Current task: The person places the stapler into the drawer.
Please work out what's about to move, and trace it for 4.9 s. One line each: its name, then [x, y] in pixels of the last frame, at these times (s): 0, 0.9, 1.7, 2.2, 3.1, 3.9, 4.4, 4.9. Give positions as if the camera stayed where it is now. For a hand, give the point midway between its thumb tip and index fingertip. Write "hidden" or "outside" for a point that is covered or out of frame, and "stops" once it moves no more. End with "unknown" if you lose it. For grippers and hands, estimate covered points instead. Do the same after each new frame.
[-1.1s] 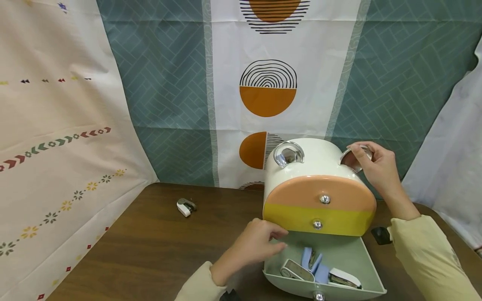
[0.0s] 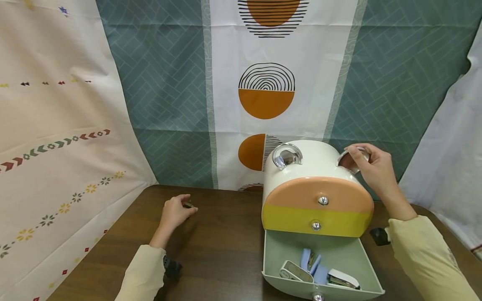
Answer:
small white stapler: [187, 206] [186, 208] [190, 205] [211, 208] [270, 240] [300, 250] [298, 249] [298, 255]
left hand: [190, 202] [182, 209] [186, 205] [207, 209] [266, 242] [290, 259] [291, 258] [293, 267]

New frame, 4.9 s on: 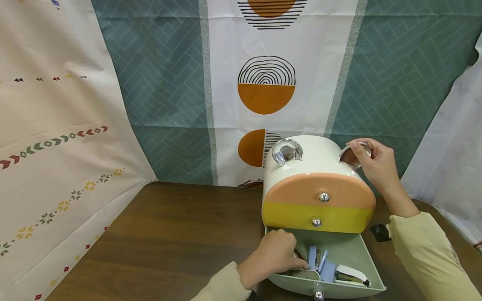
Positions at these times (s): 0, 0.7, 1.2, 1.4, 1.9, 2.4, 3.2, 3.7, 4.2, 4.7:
pale green drawer with silver knob: [322, 263] [322, 263] [322, 263] [322, 263] [321, 263] [321, 263] [319, 255] [316, 245] [315, 238] hidden
left hand: [294, 264] [295, 263] [313, 260] [321, 272] outside outside [313, 287] [309, 265] [306, 250] unknown

